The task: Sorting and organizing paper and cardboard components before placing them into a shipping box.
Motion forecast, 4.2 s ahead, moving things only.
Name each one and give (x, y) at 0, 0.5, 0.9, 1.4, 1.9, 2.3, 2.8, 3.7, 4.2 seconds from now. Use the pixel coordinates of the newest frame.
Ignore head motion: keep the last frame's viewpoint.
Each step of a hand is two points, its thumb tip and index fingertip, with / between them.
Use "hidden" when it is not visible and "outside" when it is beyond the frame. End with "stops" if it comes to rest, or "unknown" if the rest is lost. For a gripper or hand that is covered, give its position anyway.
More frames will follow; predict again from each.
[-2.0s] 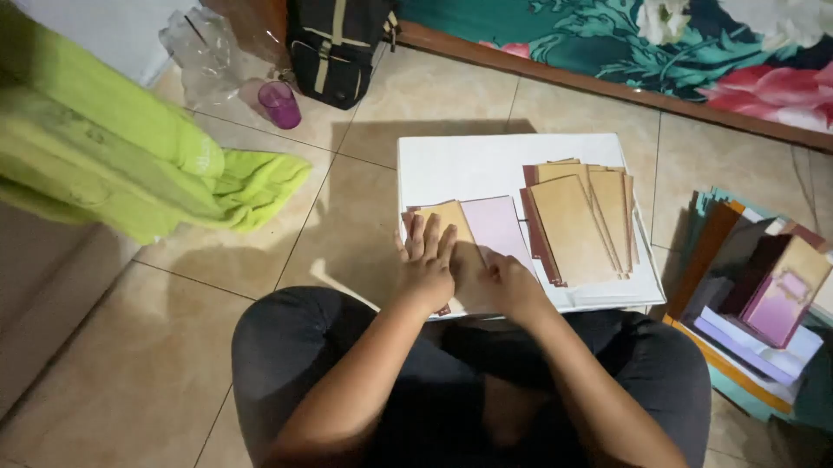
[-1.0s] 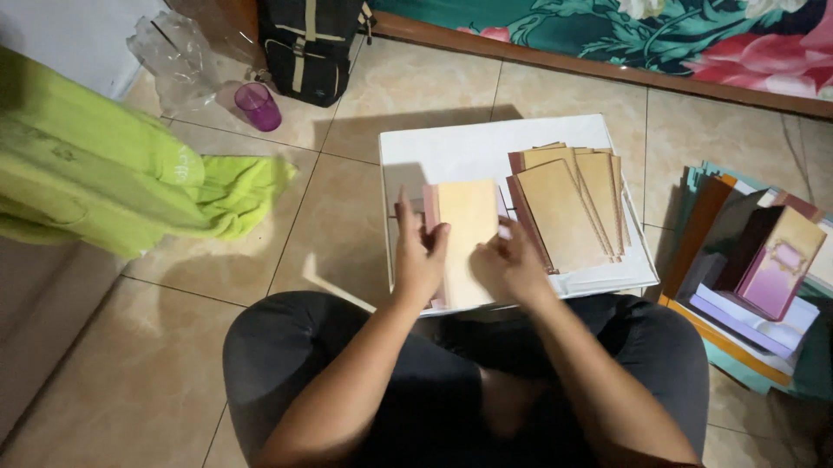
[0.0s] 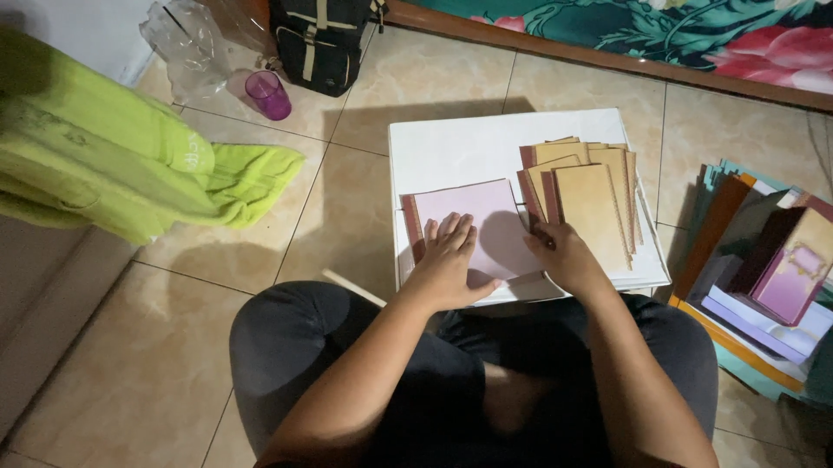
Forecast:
tan and lilac folding card: (469, 235) (464, 237) (471, 237) (429, 241) (431, 241) (434, 245) (443, 239) (578, 217) (578, 219)
tan and lilac folding card: hidden hidden hidden (472, 225) (472, 225) (472, 225) (472, 225) (472, 225) (460, 238)
left hand: (498, 286)/(472, 229) (491, 281)/(471, 235) (485, 273)/(474, 232) (454, 228)/(436, 173) (457, 234)/(449, 202) (434, 221)/(406, 193) (437, 217)/(425, 218) (499, 295)/(482, 232) (483, 262)/(470, 224)
right hand: (524, 241)/(531, 233) (515, 256)/(518, 244) (520, 243)/(526, 231) (471, 280)/(471, 258) (463, 237)/(458, 199) (479, 271)/(489, 246) (469, 274)/(471, 236) (526, 242)/(542, 232) (516, 250)/(535, 231)

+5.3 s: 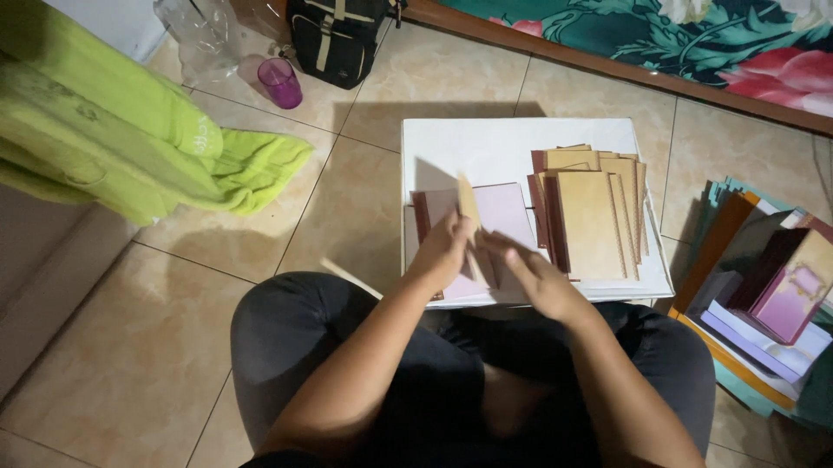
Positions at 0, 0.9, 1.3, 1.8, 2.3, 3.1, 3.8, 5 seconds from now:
tan and lilac folding card: (466, 234) (446, 246) (453, 244) (457, 240) (589, 228) stops
tan and lilac folding card: (504, 218) (504, 218) (504, 218) (504, 218) (504, 218) (462, 235) (442, 244) (488, 227)
left hand: (481, 214)/(472, 208) (463, 236)/(458, 204) (493, 301)/(470, 236) (491, 280)/(487, 280) (504, 279)/(491, 238) (466, 217)/(464, 215) (458, 243)/(457, 210) (478, 233)/(467, 233)
right hand: (504, 251)/(483, 243) (497, 309)/(495, 300) (514, 283)/(505, 280) (508, 243)/(507, 239) (612, 243)/(643, 213) (477, 271)/(475, 256) (477, 262)/(466, 232) (514, 237)/(513, 228)

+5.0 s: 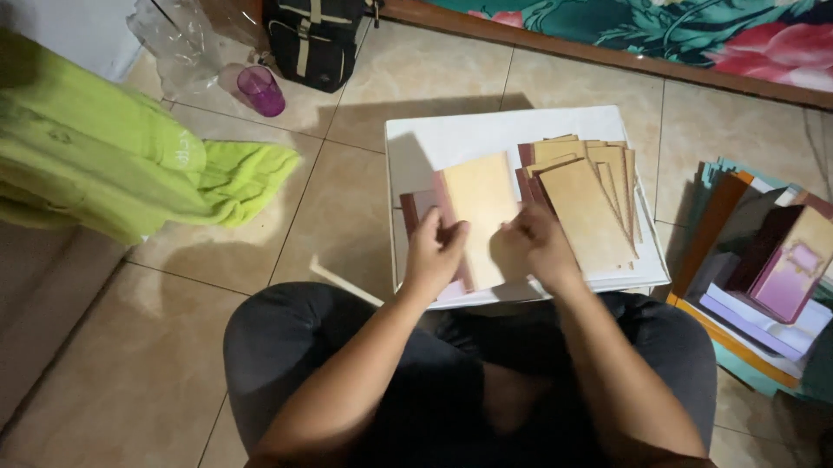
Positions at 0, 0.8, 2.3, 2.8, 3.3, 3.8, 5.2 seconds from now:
tan and lilac folding card: (479, 221) (574, 216) (574, 216) (574, 216) (574, 216) (574, 216) hidden
tan and lilac folding card: (470, 231) (470, 231) (464, 240) (471, 236) (438, 249) (439, 250) (590, 220)
left hand: (471, 228)/(460, 228) (488, 267)/(472, 230) (472, 257)/(474, 244) (468, 213)/(467, 225) (444, 242)/(423, 184) (450, 244)/(437, 211) (488, 259)/(472, 219)
right hand: (508, 230)/(507, 221) (510, 247)/(522, 228) (531, 242)/(526, 224) (498, 258)/(493, 236) (494, 287)/(482, 278) (475, 276)/(465, 247) (530, 223)/(551, 216)

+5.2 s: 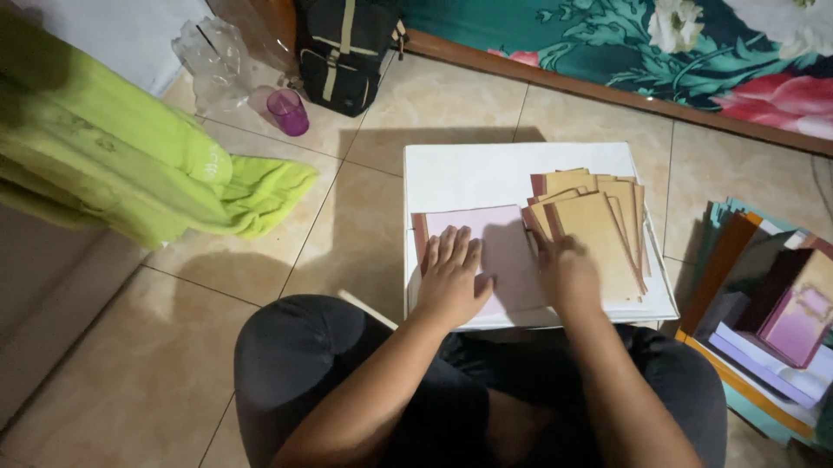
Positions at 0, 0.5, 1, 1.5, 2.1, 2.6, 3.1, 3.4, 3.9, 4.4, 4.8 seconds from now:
tan and lilac folding card: (480, 261) (472, 261) (482, 275) (482, 260) (441, 264) (445, 265) (468, 253) (592, 228) (566, 234) stops
left hand: (493, 283)/(478, 243) (509, 321)/(498, 263) (505, 323)/(496, 265) (493, 290)/(482, 268) (452, 257)/(453, 224) (432, 244)/(414, 213) (449, 238)/(438, 228) (491, 273)/(491, 251) (510, 303)/(492, 261) (491, 278)/(483, 260) (491, 259)/(490, 253)
right hand: (535, 248)/(555, 242) (535, 251)/(537, 244) (533, 245)/(532, 241) (532, 224)/(524, 222) (479, 284)/(467, 254) (489, 312)/(477, 292) (476, 266)/(498, 229) (608, 235)/(628, 197) (505, 274)/(525, 253) (533, 257)/(534, 241) (503, 266)/(501, 241)

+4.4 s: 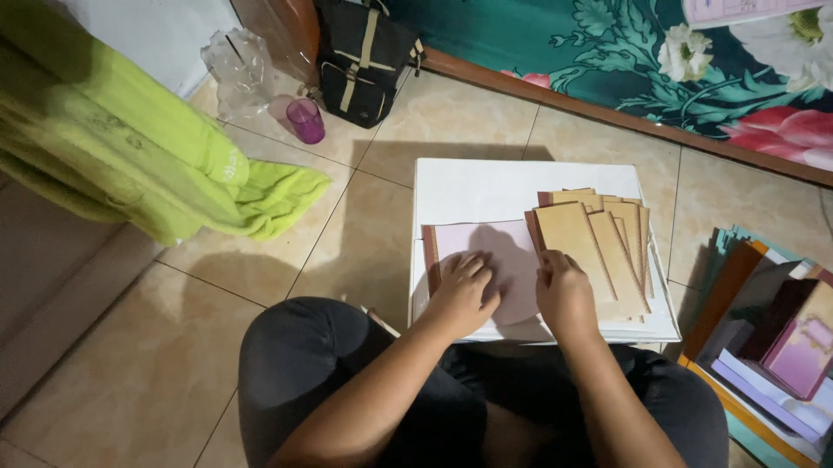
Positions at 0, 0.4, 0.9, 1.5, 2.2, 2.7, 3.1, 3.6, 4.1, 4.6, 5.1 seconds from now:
tan and lilac folding card: (485, 274) (486, 262) (488, 260) (456, 259) (462, 273) (461, 269) (546, 244) (595, 256) stops
tan and lilac folding card: hidden hidden hidden (509, 243) (509, 243) (509, 243) (509, 243) (509, 243) (475, 272) stops
left hand: (500, 292)/(492, 275) (501, 273)/(500, 268) (497, 276)/(492, 269) (464, 282)/(466, 231) (479, 283)/(452, 239) (455, 248)/(437, 232) (498, 270)/(480, 240) (505, 305)/(498, 263) (501, 328)/(489, 265) (502, 323)/(487, 271) (474, 282)/(479, 271)
right hand: (541, 275)/(543, 259) (512, 281)/(511, 256) (490, 296)/(505, 246) (482, 297)/(483, 260) (496, 278)/(506, 256) (484, 277)/(491, 250) (562, 256)/(581, 222) (528, 284)/(544, 267) (518, 282)/(526, 261) (525, 274)/(529, 271) (539, 255)/(499, 249)

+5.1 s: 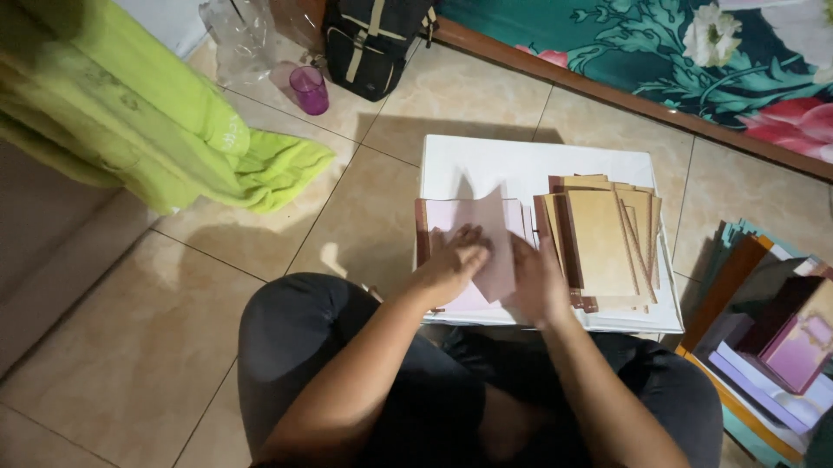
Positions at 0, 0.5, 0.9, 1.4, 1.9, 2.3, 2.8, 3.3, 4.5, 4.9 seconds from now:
tan and lilac folding card: (484, 248) (452, 251) (451, 254) (464, 245) (539, 226) (609, 248) stops
tan and lilac folding card: hidden (510, 248) (510, 248) (510, 248) (510, 248) (510, 248) (496, 253) (464, 256) (469, 254) (504, 244)
left hand: (479, 263)/(484, 252) (458, 240)/(455, 210) (450, 236)/(441, 210) (441, 234)/(428, 220) (500, 250)/(494, 219) (516, 319)/(510, 256) (514, 281)/(496, 249) (474, 232)/(472, 189) (486, 301)/(473, 305) (516, 292)/(528, 285)
right hand: (548, 238)/(506, 231) (457, 247)/(457, 214) (475, 331)/(484, 291) (469, 292)/(471, 264) (554, 263)/(555, 250) (567, 253)/(587, 248) (533, 275)/(541, 250) (467, 300)/(472, 264) (502, 273)/(497, 257) (525, 249)/(514, 232)

